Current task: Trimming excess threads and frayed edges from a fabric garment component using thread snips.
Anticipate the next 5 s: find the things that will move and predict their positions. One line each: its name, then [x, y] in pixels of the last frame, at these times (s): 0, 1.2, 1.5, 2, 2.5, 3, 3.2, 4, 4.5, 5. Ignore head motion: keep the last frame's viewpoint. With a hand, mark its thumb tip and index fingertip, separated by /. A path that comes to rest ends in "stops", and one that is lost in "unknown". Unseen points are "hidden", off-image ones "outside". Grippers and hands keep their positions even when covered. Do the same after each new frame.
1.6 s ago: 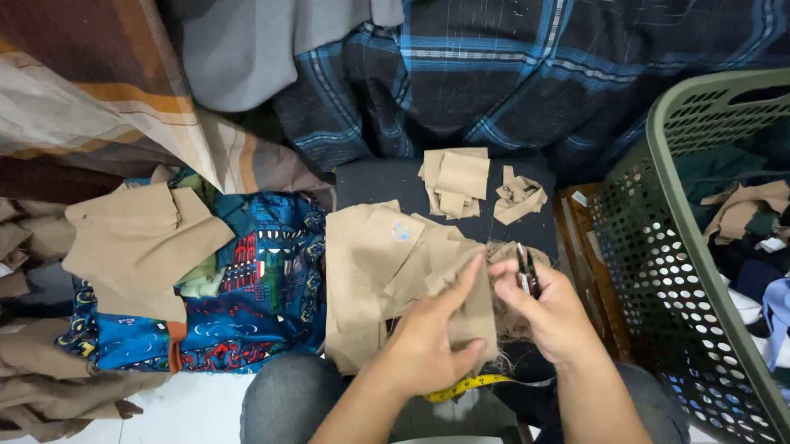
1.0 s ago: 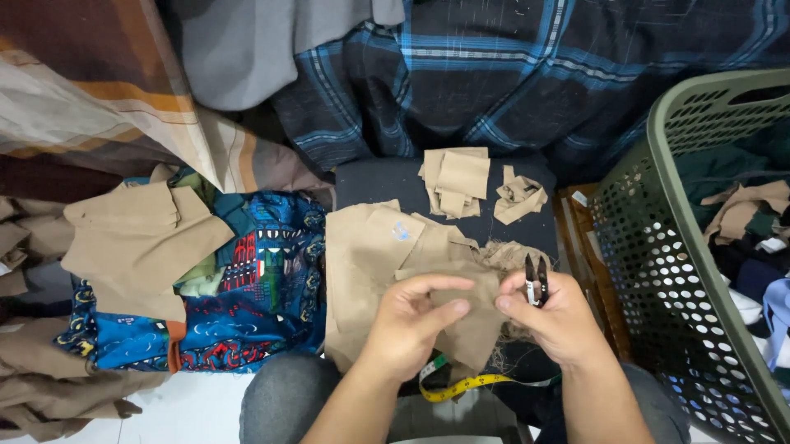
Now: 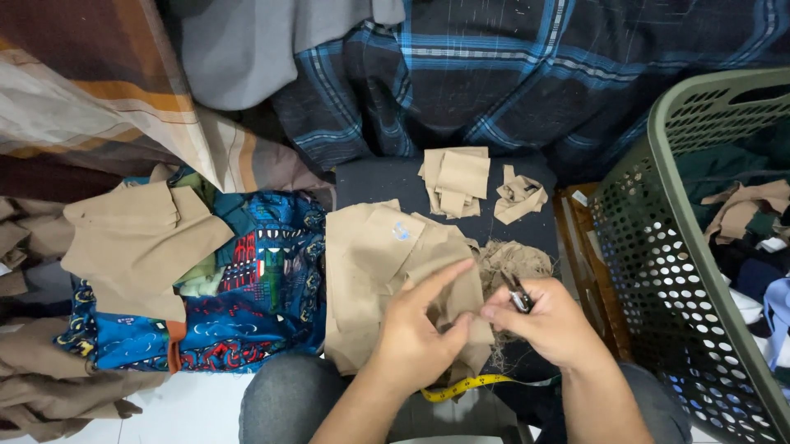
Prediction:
black thread snips: [517, 294] [536, 274] [533, 275] [530, 283] [523, 278] [516, 286] [517, 294] [516, 289] [522, 280] [532, 275]
tan fabric strip with frayed edge: [460, 311] [474, 316] [475, 315] [476, 326] [474, 326] [468, 325] [468, 321] [468, 321] stops
left hand: [468, 314]/[470, 261] [486, 340]/[495, 275] [485, 342]/[486, 259] [464, 308]/[470, 282] [482, 316]/[481, 279] [477, 316]/[479, 270] [472, 313]/[474, 265] [479, 321]/[486, 274] [482, 321]/[488, 273] [484, 329]/[486, 266]
right hand: [481, 313]/[488, 319] [504, 279]/[498, 282] [504, 285]/[497, 280] [493, 301]/[482, 273] [501, 285]/[488, 283] [482, 297]/[488, 308] [487, 315]/[489, 319] [484, 305]/[492, 314] [489, 290]/[494, 301] [496, 286]/[496, 294]

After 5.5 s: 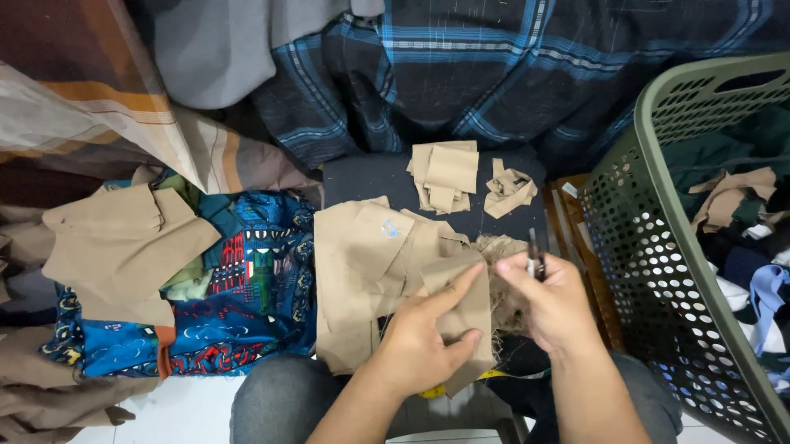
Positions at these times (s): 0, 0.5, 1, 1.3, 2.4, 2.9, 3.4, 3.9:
black thread snips: [536, 258] [536, 257] [515, 269] [516, 273] [513, 274] [520, 272] [516, 268] [510, 272]
left hand: [478, 335]/[481, 266] [473, 334]/[472, 256] [469, 325]/[460, 250] [463, 322]/[453, 245] [471, 331]/[465, 251] [470, 326]/[476, 276] [470, 312]/[471, 280] [472, 312]/[471, 266]
right hand: [500, 266]/[506, 270] [502, 263]/[505, 267] [483, 279]/[477, 275] [483, 282]/[483, 291] [482, 286]/[487, 297] [481, 289]/[499, 295] [491, 275]/[479, 273] [477, 282]/[482, 289]

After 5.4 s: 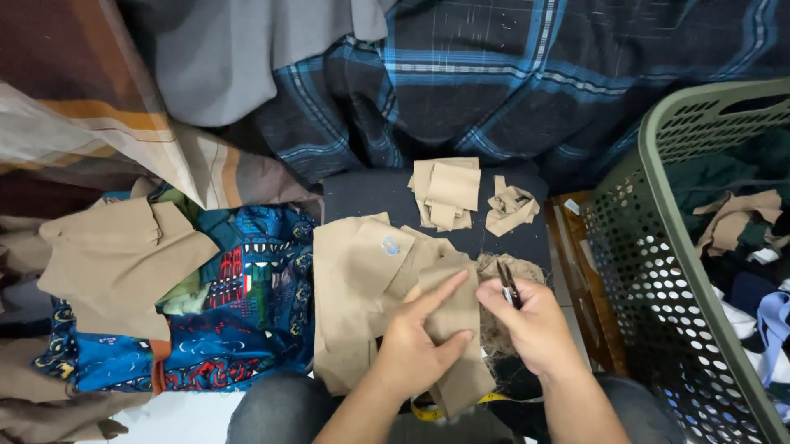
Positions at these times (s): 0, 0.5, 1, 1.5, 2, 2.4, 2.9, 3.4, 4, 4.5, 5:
black thread snips: [509, 287] [509, 283] [511, 280] [508, 293] [503, 317] [508, 314] [492, 318] [491, 358] [484, 362] [494, 317] [491, 318]
tan fabric strip with frayed edge: [454, 326] [452, 321] [457, 321] [451, 345] [451, 363] [450, 370] [442, 357] [436, 374] [434, 379] [445, 342] [448, 351]
left hand: [467, 335]/[465, 272] [464, 334]/[460, 265] [472, 341]/[468, 269] [463, 326]/[471, 303] [461, 352]/[471, 322] [459, 339]/[460, 315] [456, 342]/[454, 313] [452, 379]/[450, 348] [446, 385]/[450, 350] [456, 352]/[457, 311] [457, 357]/[458, 304]
right hand: [480, 291]/[477, 296] [480, 288]/[475, 286] [481, 286]/[482, 291] [473, 309]/[498, 322] [471, 321]/[467, 311] [479, 315]/[467, 307] [458, 322]/[457, 334] [459, 356]/[455, 363] [456, 362]/[454, 373] [465, 319]/[462, 329] [462, 321]/[466, 337]

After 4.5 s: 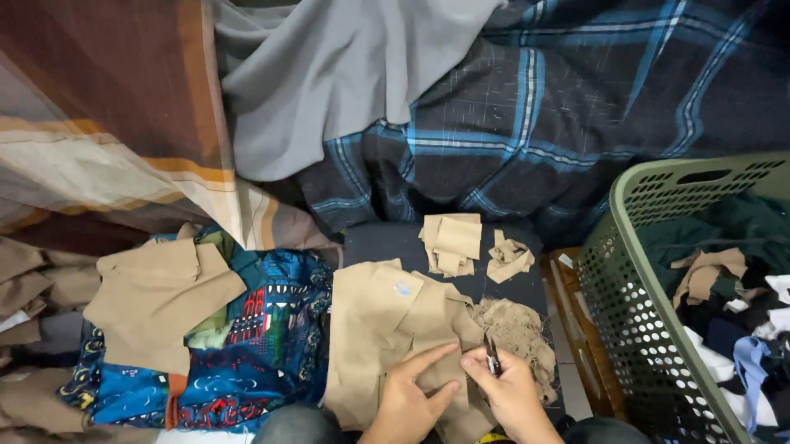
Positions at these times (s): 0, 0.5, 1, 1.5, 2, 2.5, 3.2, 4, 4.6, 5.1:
black thread snips: [491, 355] [489, 357] [494, 355] [500, 351] [504, 348] [486, 364] [494, 328] [523, 296] [517, 310] [523, 316]
tan fabric strip with frayed edge: [447, 375] [449, 383] [455, 381] [460, 384] [463, 384] [453, 400] [452, 376] [458, 311] [458, 322] [462, 325]
left hand: [456, 381]/[457, 344] [457, 385]/[458, 337] [461, 395]/[464, 338] [465, 403]/[467, 340] [469, 409]/[472, 344] [461, 383]/[461, 357] [460, 347]/[463, 317] [470, 313]/[479, 271] [470, 338]/[477, 280] [475, 346]/[483, 284]
right hand: [465, 357]/[463, 366] [462, 359]/[466, 374] [468, 356]/[466, 365] [474, 352]/[471, 357] [477, 347]/[474, 355] [461, 370]/[465, 382] [465, 329]/[465, 341] [495, 294]/[484, 288] [487, 309]/[482, 307] [488, 313]/[483, 311]

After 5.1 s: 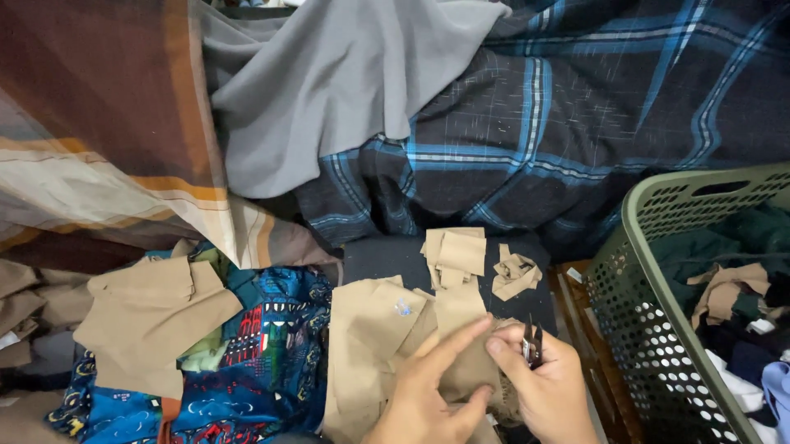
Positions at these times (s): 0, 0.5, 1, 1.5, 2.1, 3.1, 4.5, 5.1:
black thread snips: [532, 345] [538, 345] [551, 340] [552, 339] [550, 338] [552, 344] [563, 339] [549, 339]
tan fabric strip with frayed edge: [467, 358] [474, 362] [475, 364] [475, 364] [478, 366] [480, 370] [480, 372] [487, 381]
left hand: [481, 385]/[489, 316] [487, 393]/[495, 321] [487, 402]/[494, 318] [488, 400]/[493, 313] [487, 406]/[493, 319] [489, 408]/[495, 321] [489, 412]/[492, 319] [496, 425]/[500, 321]
right hand: [495, 342]/[489, 339] [497, 341]/[491, 345] [511, 337]/[506, 338] [516, 334]/[507, 334] [516, 335]/[508, 330] [508, 342]/[508, 351] [522, 336]/[517, 338] [512, 335]/[508, 338]

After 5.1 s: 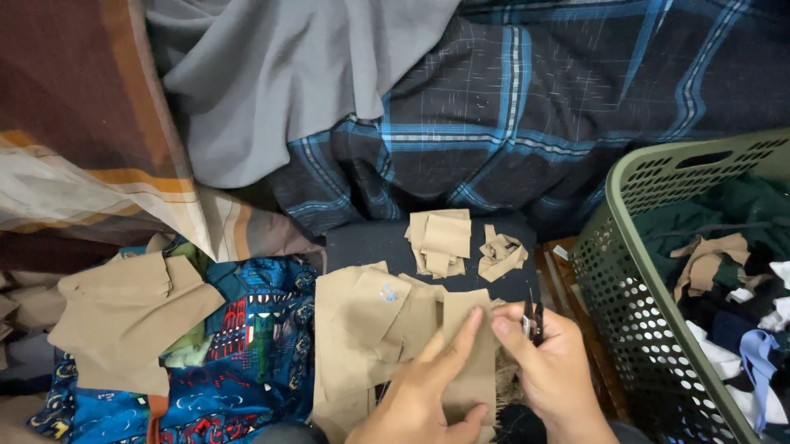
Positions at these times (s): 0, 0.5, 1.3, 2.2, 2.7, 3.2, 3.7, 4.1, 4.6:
black thread snips: [533, 319] [538, 318] [540, 313] [542, 310] [544, 309] [553, 308] stops
left hand: [480, 410]/[483, 305] [480, 413]/[484, 305] [485, 418]/[482, 306] [487, 413]/[483, 306] [487, 419]/[483, 306] stops
right hand: [497, 318]/[493, 320] [498, 315]/[494, 321] [500, 310]/[495, 312] [502, 305]/[501, 314] [504, 305]/[503, 314] [510, 305]/[509, 312] [514, 302]/[508, 305] [517, 301]/[514, 303] [516, 303]/[508, 302]

